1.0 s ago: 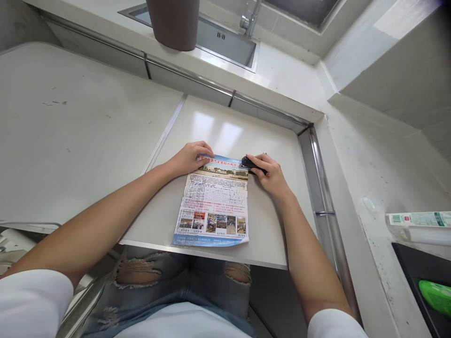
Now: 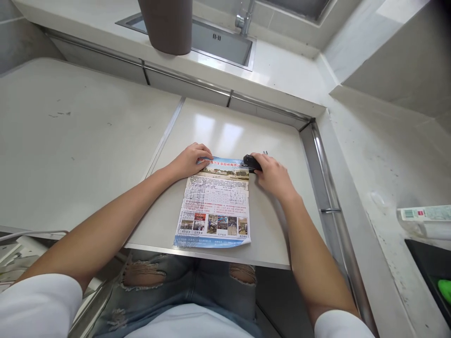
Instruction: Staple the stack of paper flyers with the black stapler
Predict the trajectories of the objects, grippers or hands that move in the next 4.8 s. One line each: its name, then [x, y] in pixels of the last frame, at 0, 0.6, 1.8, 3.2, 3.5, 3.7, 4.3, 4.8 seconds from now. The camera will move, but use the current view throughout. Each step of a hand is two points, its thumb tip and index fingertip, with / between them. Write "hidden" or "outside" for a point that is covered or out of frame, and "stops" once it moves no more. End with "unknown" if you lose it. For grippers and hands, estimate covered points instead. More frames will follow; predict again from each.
black stapler with orange button: [252, 163] [223, 171] [263, 180] [263, 180] [263, 180] [263, 180] [258, 180] [215, 179]
stack of paper flyers: [215, 202] [214, 204] [260, 200] [260, 200] [260, 200] [260, 200] [253, 199] [209, 200]
left hand: [209, 162]/[213, 162] [194, 147]/[201, 148] [197, 153]/[203, 155] [196, 152]/[202, 155] [196, 152]/[202, 155] [195, 152]/[202, 155] [196, 153]/[202, 155] [180, 137]/[184, 138]
right hand: [258, 171]/[249, 159] [226, 180]/[225, 172] [284, 153]/[286, 167] [282, 161]/[283, 167] [279, 156]/[279, 161] [262, 162]/[261, 152] [254, 163]/[254, 150] [209, 161]/[212, 145]

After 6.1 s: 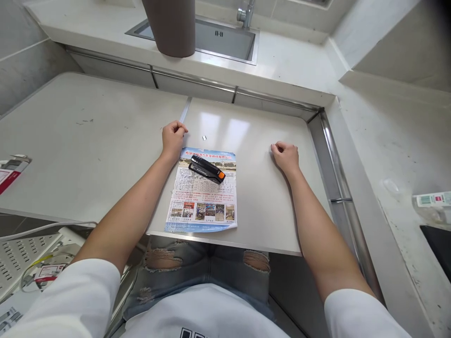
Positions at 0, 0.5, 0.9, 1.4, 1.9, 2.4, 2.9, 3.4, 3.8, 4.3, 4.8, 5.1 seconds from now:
black stapler with orange button: [206, 169] [206, 169] [206, 169] [219, 167] [227, 165] [232, 163] [232, 162] [233, 159] [234, 155] [235, 154] [240, 154] [237, 160]
stack of paper flyers: [204, 190] [204, 190] [204, 190] [215, 187] [225, 188] stops
left hand: [183, 133]/[186, 132] [183, 133]/[186, 132] [184, 133]/[187, 133] [185, 133]/[188, 134] [211, 156]/[217, 159] [219, 170]/[216, 165] [219, 170]/[215, 163] [219, 165]/[215, 162] [219, 146]/[218, 146] [218, 143]/[217, 147] [214, 136]/[213, 143] [212, 138]/[213, 145]
right hand: [273, 146]/[276, 154] [271, 147]/[274, 154] [248, 152]/[248, 157] [230, 178]/[239, 176] [230, 172]/[234, 169] [242, 168]/[235, 161] [244, 167]/[239, 166] [235, 166]/[234, 155] [238, 162]/[230, 152] [239, 162]/[227, 158] [242, 160]/[241, 153] [237, 167]/[237, 161]

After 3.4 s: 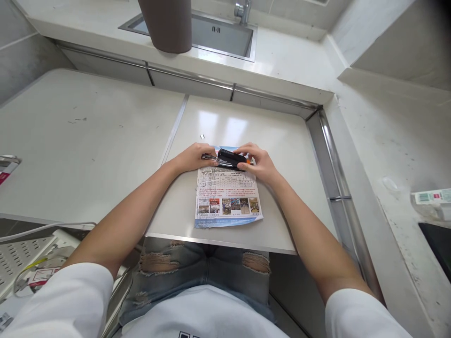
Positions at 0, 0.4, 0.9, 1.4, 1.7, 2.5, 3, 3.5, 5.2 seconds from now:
left hand: [218, 164]/[213, 162] [217, 145]/[216, 145] [216, 142]/[216, 146] [212, 135]/[211, 142] [210, 136]/[211, 145] [228, 174]/[227, 169] [207, 141]/[209, 136] [199, 141]/[206, 139] unknown
right hand: [234, 166]/[232, 154] [237, 161]/[228, 152] [237, 161]/[225, 157] [241, 160]/[240, 152] [235, 166]/[236, 160] [229, 168]/[227, 168] [272, 147]/[272, 147] [273, 146]/[274, 147] unknown

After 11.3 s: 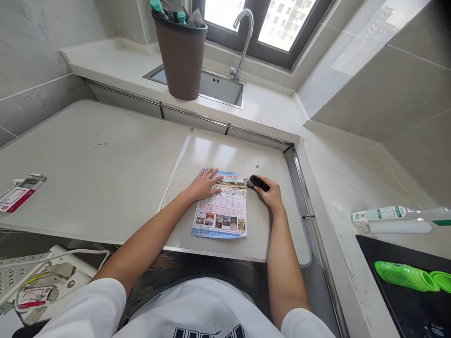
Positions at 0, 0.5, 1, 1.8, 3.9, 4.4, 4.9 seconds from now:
black stapler with orange button: [258, 183] [256, 186] [249, 187] [246, 184] [247, 186] [247, 186] [233, 190]
stack of paper flyers: [222, 204] [219, 204] [217, 209] stops
left hand: [220, 190]/[222, 177] [218, 191]/[222, 178] [230, 205]/[238, 190] [229, 210]/[239, 196] unknown
right hand: [254, 186]/[254, 176] [253, 188]/[250, 179] [245, 189]/[242, 185] [245, 178]/[242, 185] [239, 180]/[240, 182] [245, 185]/[243, 179] [238, 195]/[236, 186]

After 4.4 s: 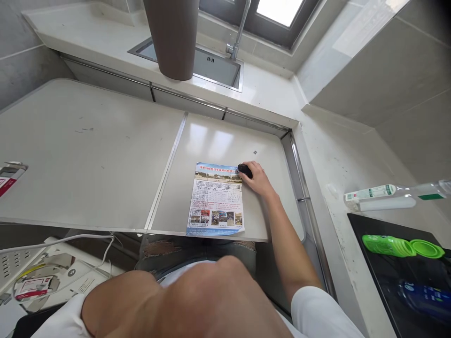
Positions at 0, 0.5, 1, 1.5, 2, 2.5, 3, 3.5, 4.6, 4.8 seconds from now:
black stapler with orange button: [245, 171] [232, 174] [229, 187] [249, 191] [251, 188] [251, 188] [199, 181] [188, 180] stops
stack of paper flyers: [216, 199] [216, 199] [233, 198] [249, 202] [250, 198] [250, 198] [201, 193] [189, 192] stops
right hand: [244, 170]/[241, 165] [237, 179]/[235, 170] [233, 192]/[230, 184] [260, 184]/[261, 181] [254, 161]/[252, 155] [245, 163]/[250, 153] [195, 155]/[201, 143] [188, 153]/[191, 140] [202, 183]/[201, 186] [200, 182]/[200, 179]

